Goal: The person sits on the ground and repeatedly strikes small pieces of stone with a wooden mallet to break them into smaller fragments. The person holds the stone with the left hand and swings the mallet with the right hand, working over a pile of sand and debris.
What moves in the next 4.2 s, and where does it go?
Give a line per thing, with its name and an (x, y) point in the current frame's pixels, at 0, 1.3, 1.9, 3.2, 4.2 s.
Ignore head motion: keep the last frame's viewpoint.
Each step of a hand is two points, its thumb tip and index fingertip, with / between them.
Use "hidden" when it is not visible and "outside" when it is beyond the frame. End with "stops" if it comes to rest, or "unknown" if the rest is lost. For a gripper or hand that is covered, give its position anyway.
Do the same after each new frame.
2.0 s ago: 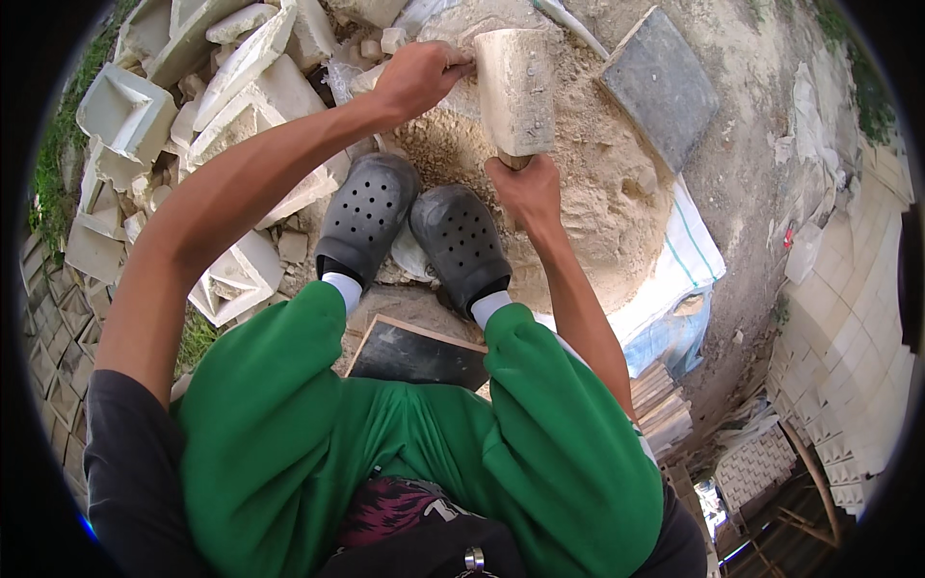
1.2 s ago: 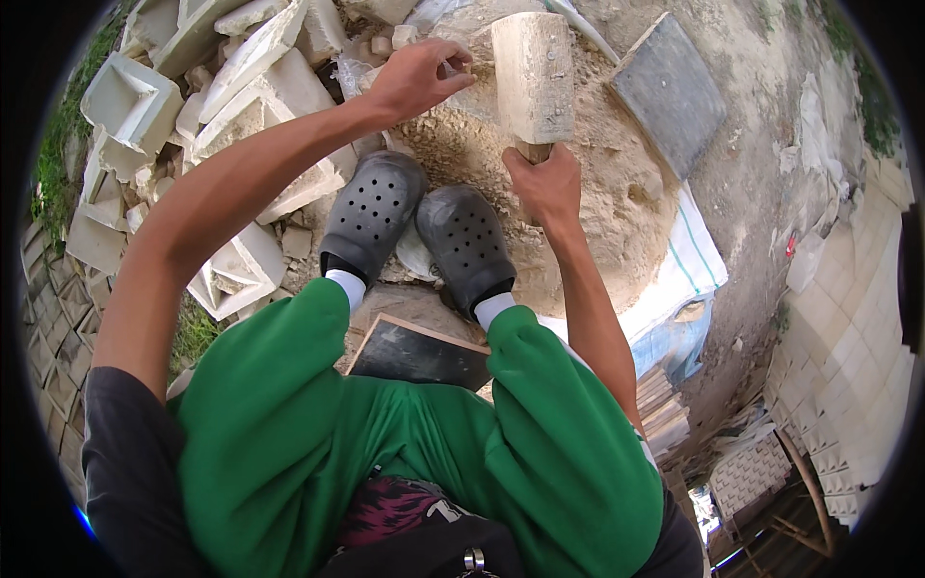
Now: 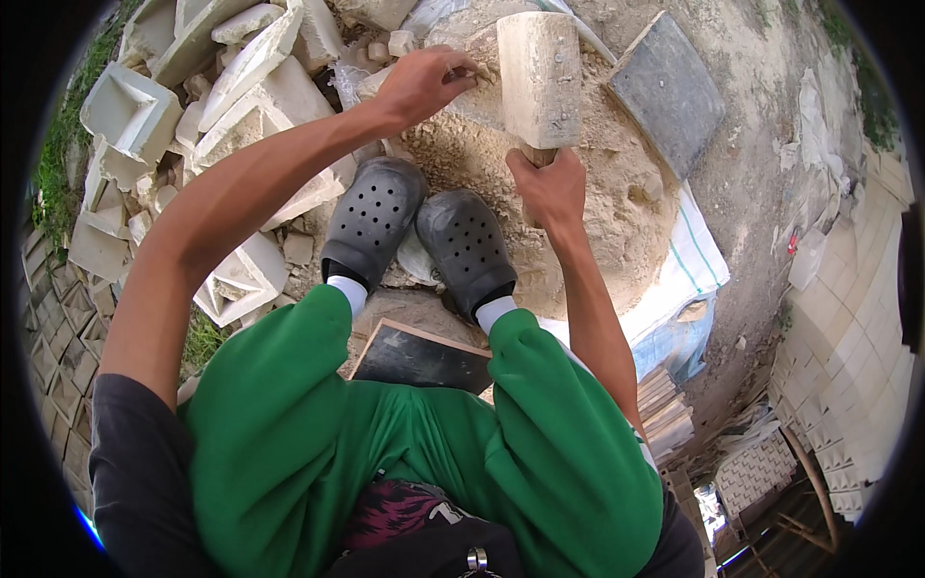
wooden mallet: (539, 88) (546, 90) (550, 76) (515, 85) (487, 90)
left hand: (477, 84)/(476, 67) (474, 84)/(472, 68) (482, 79)/(484, 61) (476, 85)/(472, 64) (448, 106)/(444, 96)
right hand: (516, 152)/(532, 153) (516, 154)/(528, 147) (516, 146)/(534, 146) (503, 154)/(522, 155) (487, 153)/(512, 142)

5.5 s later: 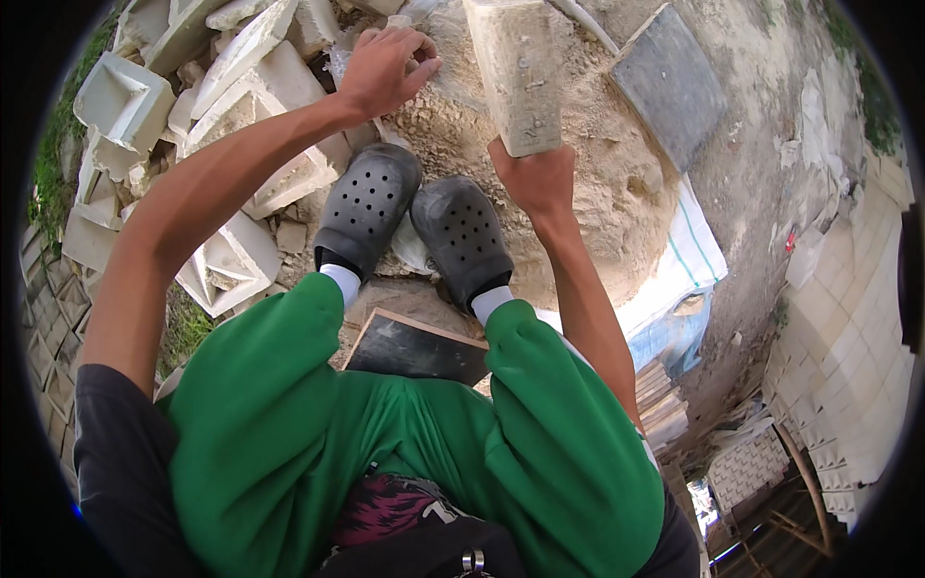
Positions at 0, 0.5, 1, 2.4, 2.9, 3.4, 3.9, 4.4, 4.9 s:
wooden mallet: (516, 78) (563, 71) (516, 63) (551, 97) (545, 95) (524, 78) (509, 72) (504, 80) (522, 74)
left hand: (436, 66)/(427, 57) (474, 51)/(467, 43) (443, 50)/(442, 37) (484, 118)/(480, 65) (462, 102)/(468, 47) (460, 121)/(460, 56) (449, 118)/(461, 58) (433, 122)/(431, 57) (426, 110)/(407, 44)
right hand: (489, 146)/(509, 129) (530, 136)/(546, 140) (505, 139)/(522, 129) (520, 165)/(534, 168) (513, 153)/(530, 144) (507, 147)/(526, 141) (502, 143)/(522, 132) (496, 149)/(511, 139) (484, 146)/(508, 132)

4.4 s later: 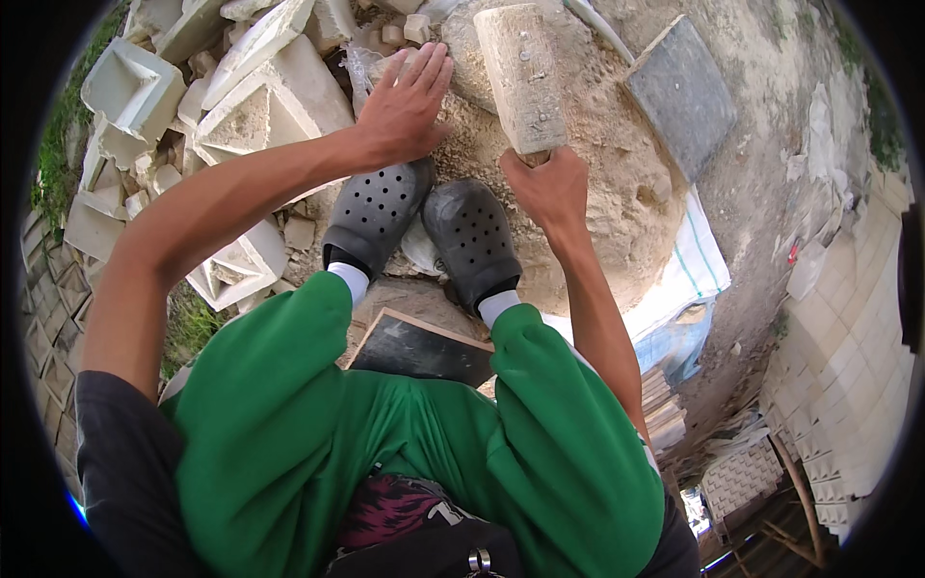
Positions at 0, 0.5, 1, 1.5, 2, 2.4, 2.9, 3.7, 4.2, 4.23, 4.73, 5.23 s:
wooden mallet: (522, 84) (540, 79) (552, 93) (528, 85) (546, 87) (532, 88) (537, 91) (530, 89) (636, 114) (638, 118) (613, 111) (554, 89)
left hand: (448, 123)/(449, 57) (441, 110)/(425, 43) (449, 103)/(430, 33) (466, 107)/(449, 33) (465, 106)/(450, 34) (460, 103)/(452, 33) (456, 97)/(455, 32) (456, 99)/(452, 31) (533, 92)/(507, 23) (542, 107)/(521, 37) (517, 97)/(494, 27) (476, 142)/(493, 89)
right hand: (511, 153)/(526, 143) (500, 150)/(523, 136) (505, 156)/(525, 139) (525, 152)/(539, 148) (516, 148)/(533, 142) (522, 152)/(540, 145) (514, 148)/(537, 146) (520, 148)/(539, 142) (583, 156)/(591, 172) (586, 157)/(592, 173) (570, 163)/(576, 174) (534, 156)/(553, 157)

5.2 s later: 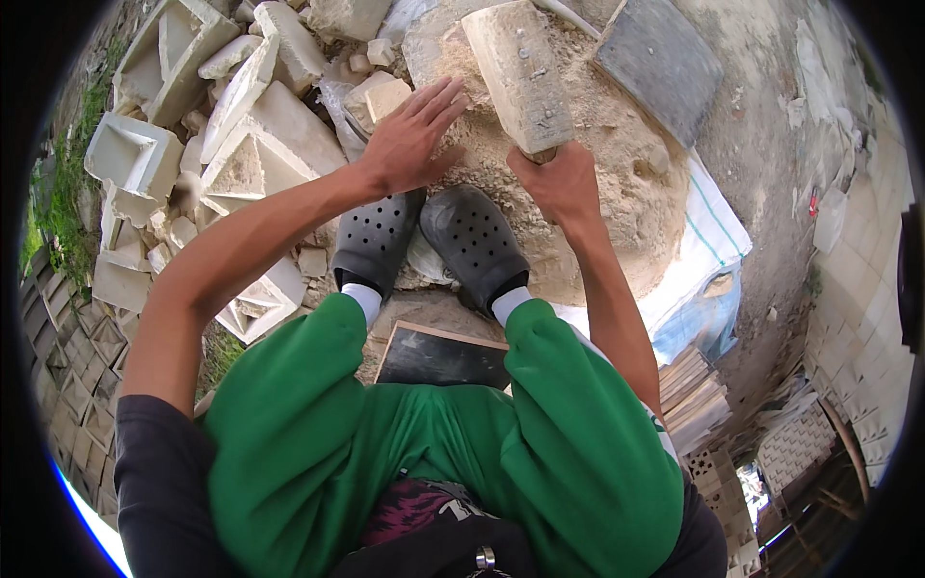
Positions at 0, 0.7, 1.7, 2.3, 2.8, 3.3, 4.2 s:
wooden mallet: (519, 81) (507, 137) (632, 116) (611, 128) (614, 134) (567, 123) (571, 155)
flat beige stone chunk: (387, 98) (387, 98) (387, 98) (387, 98) (387, 98) (404, 87) (435, 69)
left hand: (458, 149)/(462, 94) (441, 127)/(434, 69) (536, 161)/(533, 87) (529, 65)/(493, 3) (531, 92)/(508, 33) (418, 128)/(425, 91) (423, 90)/(422, 47)
right hand: (514, 151)/(536, 148) (507, 200)/(530, 188) (587, 169)/(592, 182) (568, 182)/(577, 192) (571, 187)/(576, 197) (536, 187)/(548, 195) (543, 214)/(557, 217)

